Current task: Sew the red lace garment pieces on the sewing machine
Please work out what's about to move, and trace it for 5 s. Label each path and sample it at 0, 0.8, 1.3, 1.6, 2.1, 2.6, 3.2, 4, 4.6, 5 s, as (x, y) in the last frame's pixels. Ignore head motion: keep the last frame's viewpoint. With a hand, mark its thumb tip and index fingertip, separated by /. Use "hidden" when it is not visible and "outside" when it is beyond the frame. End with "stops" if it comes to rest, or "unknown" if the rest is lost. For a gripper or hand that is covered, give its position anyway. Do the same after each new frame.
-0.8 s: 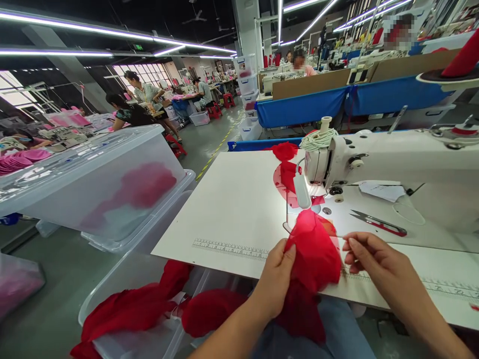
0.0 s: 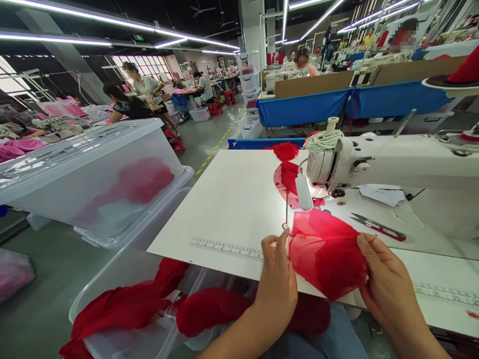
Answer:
red lace and mesh garment piece: (326, 253) (337, 250) (330, 260) (322, 266) (327, 265) (326, 265) (325, 256) stops
left hand: (303, 258)/(294, 236) (319, 219)/(322, 227) (301, 254)/(300, 237) (334, 234)/(321, 243) (327, 232)/(316, 230) (324, 228)/(309, 235) (309, 222)/(307, 224) (297, 221)/(306, 220) (298, 219)/(305, 219) (298, 217)/(304, 219)
right hand: (356, 232)/(349, 241) (355, 237)/(336, 237) (355, 253)/(354, 251) (337, 256)/(332, 256) (337, 231)/(336, 229) (324, 230)/(311, 226) (331, 230)/(311, 221) (332, 226)/(312, 218) (331, 225)/(312, 218) (328, 222)/(310, 215)

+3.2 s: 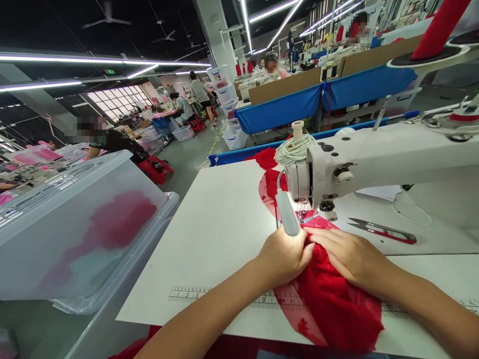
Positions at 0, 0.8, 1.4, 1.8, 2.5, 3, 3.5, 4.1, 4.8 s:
red lace and mesh garment piece: (331, 287) (330, 286) (330, 287) (331, 287) (333, 282) (332, 281) (331, 278) (329, 274) (329, 273)
left hand: (305, 243)/(303, 246) (291, 244)/(301, 238) (292, 241)/(301, 238) (291, 239)/(299, 238) (325, 271)/(306, 243) (328, 289)/(309, 237) (319, 272)/(305, 231) (318, 264)/(301, 243) (324, 281)/(307, 235)
right hand: (331, 248)/(307, 240) (331, 243)/(308, 236) (330, 242)/(308, 235) (326, 239)/(304, 233) (334, 248)/(315, 253) (335, 250)/(316, 251) (336, 242)/(315, 243) (334, 244)/(316, 250) (339, 242)/(318, 245)

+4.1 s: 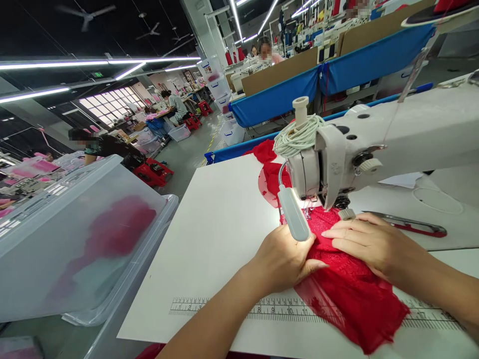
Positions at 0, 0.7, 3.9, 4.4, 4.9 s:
left hand: (333, 270)/(310, 242) (342, 288)/(316, 233) outside outside outside

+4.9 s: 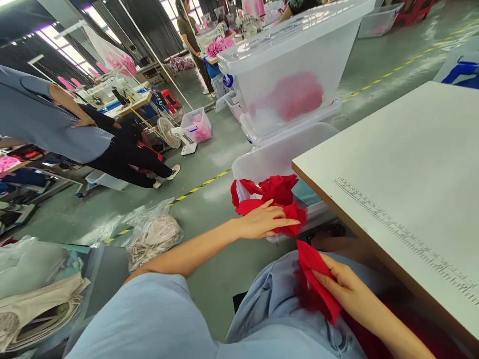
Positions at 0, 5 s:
bundle of red fabric pieces: (269, 199) (280, 197)
long red fabric panel: (320, 281) (380, 318)
left hand: (274, 233)/(296, 222) (350, 292)/(352, 291)

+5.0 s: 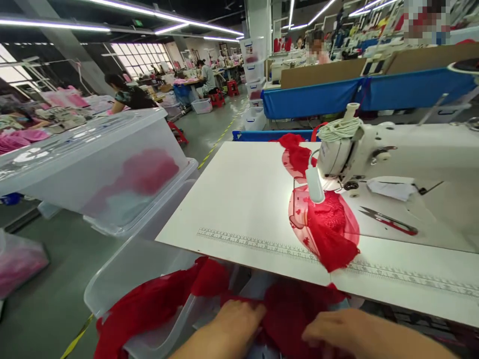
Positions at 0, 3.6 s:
long red fabric panel: (288, 314) (342, 281)
left hand: (257, 325)/(262, 319) (311, 207)/(310, 216)

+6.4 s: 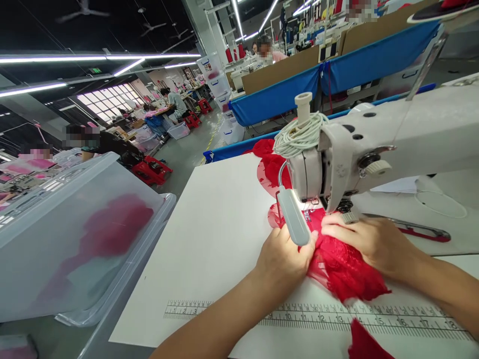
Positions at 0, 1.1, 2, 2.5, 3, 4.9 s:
red lace and mesh garment piece: (338, 259) (342, 247) (332, 228) (330, 226) (336, 251) (334, 251)
left hand: (303, 241)/(310, 239) (312, 252)/(311, 247) (317, 232)/(296, 242) (314, 244)/(298, 251) (302, 246)/(308, 257) (351, 297)/(313, 239)
right hand: (342, 232)/(330, 238) (340, 228)/(341, 235) (357, 229)/(353, 235) unknown

